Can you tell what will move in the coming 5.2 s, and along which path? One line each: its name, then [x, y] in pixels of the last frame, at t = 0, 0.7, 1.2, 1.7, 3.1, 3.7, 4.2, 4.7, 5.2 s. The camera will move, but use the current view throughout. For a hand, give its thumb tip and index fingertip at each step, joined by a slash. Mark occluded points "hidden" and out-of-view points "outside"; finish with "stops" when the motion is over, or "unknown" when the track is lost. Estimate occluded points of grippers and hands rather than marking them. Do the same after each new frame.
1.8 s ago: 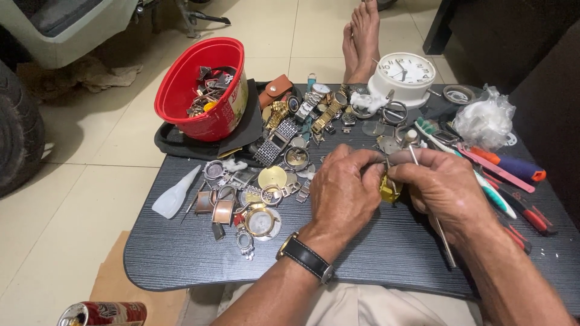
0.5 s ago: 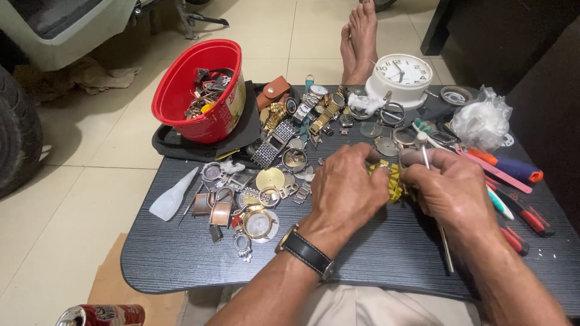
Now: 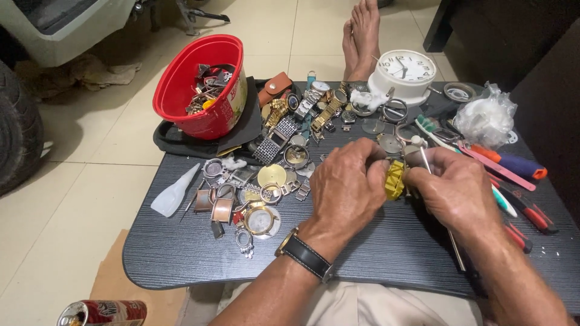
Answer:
small watchmaker's hammer: [439, 201] [434, 181] [438, 181] [433, 190] [427, 222] [429, 222] [425, 221] [419, 220] [417, 217]
yellow watch band holder block: [392, 179] [391, 177] [392, 177] [392, 178] [389, 179] [389, 178] [386, 177] [382, 173] [382, 173]
left hand: [379, 165]/[377, 165] [375, 165]/[375, 167] [374, 159]/[372, 163] [372, 159]/[377, 157] [377, 170]/[377, 168] [368, 162]/[375, 158] [363, 160]/[368, 155] [357, 164]/[362, 160] [362, 160]/[367, 156]
right hand: [411, 178]/[410, 165] [414, 159]/[407, 178] [419, 159]/[414, 173] [410, 191]/[420, 203] [403, 195]/[395, 185] [407, 190]/[405, 177] [402, 190]/[400, 180] [396, 189]/[395, 181] [399, 188]/[397, 176]

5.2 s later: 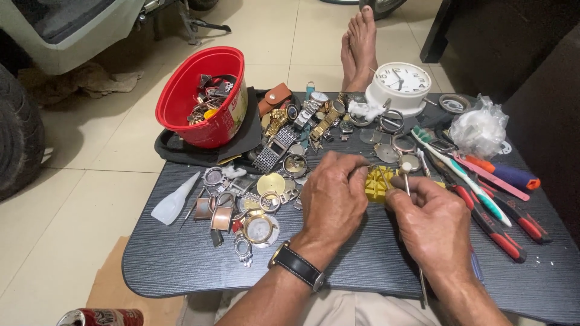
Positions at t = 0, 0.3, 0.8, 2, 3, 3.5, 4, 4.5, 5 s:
small watchmaker's hammer: [414, 226] [415, 224] [417, 221] [413, 224] [406, 225] [405, 227] [406, 227] [408, 230] [417, 202]
left hand: [360, 171]/[364, 166] [354, 171]/[357, 172] [355, 174]/[361, 170] [355, 178]/[361, 172] [363, 188]/[361, 208] [369, 190]/[363, 213] stops
right hand: [395, 198]/[394, 186] [401, 191]/[399, 187] [401, 184]/[403, 185] [393, 198]/[395, 187] [380, 206]/[382, 190] [384, 207]/[385, 191] [386, 207]/[385, 194] [386, 207]/[385, 192] [395, 180]/[395, 188]

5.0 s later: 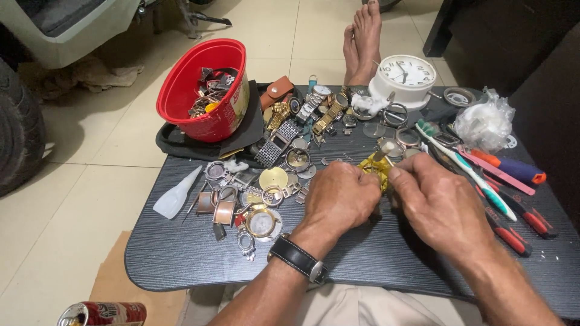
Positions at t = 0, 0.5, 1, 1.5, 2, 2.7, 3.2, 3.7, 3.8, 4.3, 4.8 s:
small watchmaker's hammer: [420, 195] [439, 163] [420, 183] [409, 189] [426, 204] [427, 216] [425, 215] [424, 214] [425, 215] [426, 210] [430, 206]
yellow watch band holder block: [377, 171] [377, 171] [377, 171] [377, 171] [377, 171] [383, 172] [384, 171] stops
thin metal pin punch: hidden hidden hidden hidden [380, 195] [399, 173] [394, 173] [396, 171] [396, 172] [401, 173] [417, 173]
left hand: [370, 182]/[367, 206] [372, 181]/[366, 208] [370, 184]/[363, 207] [367, 185]/[364, 207] [375, 177]/[374, 204] [362, 166]/[363, 160] [360, 165]/[361, 164] [361, 147]/[360, 147] [357, 146]/[358, 148] [373, 157]/[373, 155] [391, 174]/[369, 137]
right hand: [399, 173]/[399, 181] [421, 148]/[422, 164] [397, 167]/[399, 180] [390, 177]/[396, 188] [404, 183]/[403, 187] [399, 195]/[404, 180] [397, 196]/[401, 181] [399, 193]/[400, 177] [400, 192]/[398, 175] [405, 187]/[406, 171] [413, 186]/[412, 159]

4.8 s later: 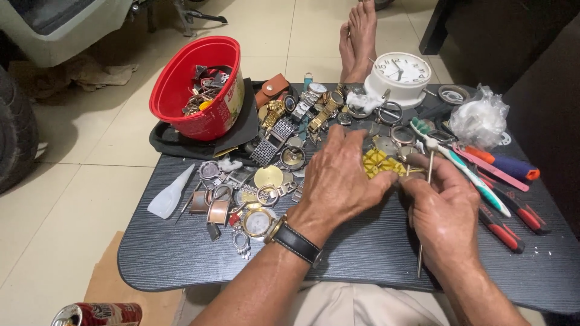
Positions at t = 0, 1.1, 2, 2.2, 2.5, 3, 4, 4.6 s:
small watchmaker's hammer: [426, 204] [403, 200] [437, 198] [460, 190] [459, 189] [455, 200] [458, 205] [458, 205]
yellow watch band holder block: [381, 166] [375, 161] [407, 152] [432, 155] stops
thin metal pin punch: [412, 171] hidden hidden hidden hidden hidden [464, 168] [464, 168]
left hand: [387, 172]/[365, 135] [347, 146]/[348, 141] [346, 153]/[348, 142] [345, 158]/[350, 145] [346, 158]/[350, 145] [338, 153]/[341, 142] [321, 171]/[317, 172] [327, 174]/[322, 170]
right hand: [409, 184]/[408, 157] [361, 185]/[390, 159] [398, 175]/[426, 152] [421, 174]/[466, 153] [423, 159]/[465, 145] [446, 166]/[461, 152] [382, 179]/[379, 173] [375, 176]/[375, 170]

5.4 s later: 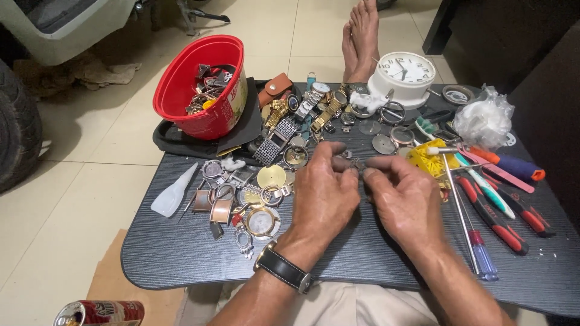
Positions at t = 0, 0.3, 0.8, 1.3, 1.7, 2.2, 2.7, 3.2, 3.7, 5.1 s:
small watchmaker's hammer: [459, 207] [459, 207] [459, 207] [459, 207] [449, 182] [445, 221] [449, 221] [453, 220] stops
yellow watch band holder block: [431, 158] [431, 158] [431, 158] [427, 161] [428, 161] [434, 151] [447, 147] [443, 149] [445, 136] [379, 173]
silver metal watch band: [350, 161] [351, 163] [365, 176] [363, 172] [363, 170] [362, 169] [362, 167] [360, 164] [365, 167] [366, 162]
small silver band link: [362, 167] [360, 167] [374, 175] [387, 183] [387, 183] [387, 183] [387, 183] hidden hidden hidden
left hand: [347, 174]/[339, 146] [349, 174]/[345, 149] [359, 178]/[358, 174] [358, 178]/[356, 178] [357, 176]/[355, 175] [358, 175]/[356, 175] [357, 173]/[355, 172] [354, 169]/[354, 169] [360, 174]/[360, 172] [358, 169]/[359, 166]
right hand: [372, 173]/[368, 164] [369, 177]/[368, 170] [384, 186]/[383, 179] [434, 160]/[470, 146] [408, 167]/[466, 146] [457, 150]/[467, 143] [427, 173]/[422, 165] [424, 166]/[431, 151] [429, 151]/[479, 116] [382, 204]/[392, 162]

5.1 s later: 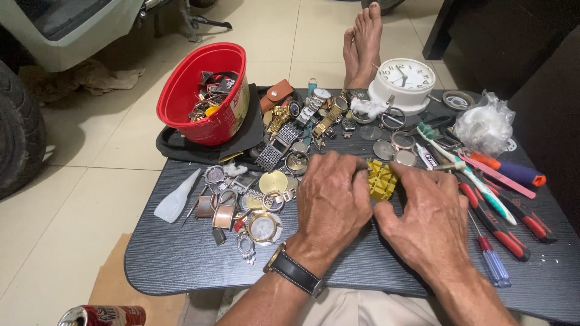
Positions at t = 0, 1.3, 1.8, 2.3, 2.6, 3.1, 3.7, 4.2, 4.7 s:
right hand: [384, 210]/[393, 168] [381, 180]/[375, 171] [384, 180]/[379, 172] [385, 182]/[379, 173] [383, 180]/[381, 176] [386, 181]/[380, 172] [383, 180]/[380, 171] [382, 180]/[378, 173] [392, 171]/[389, 168]

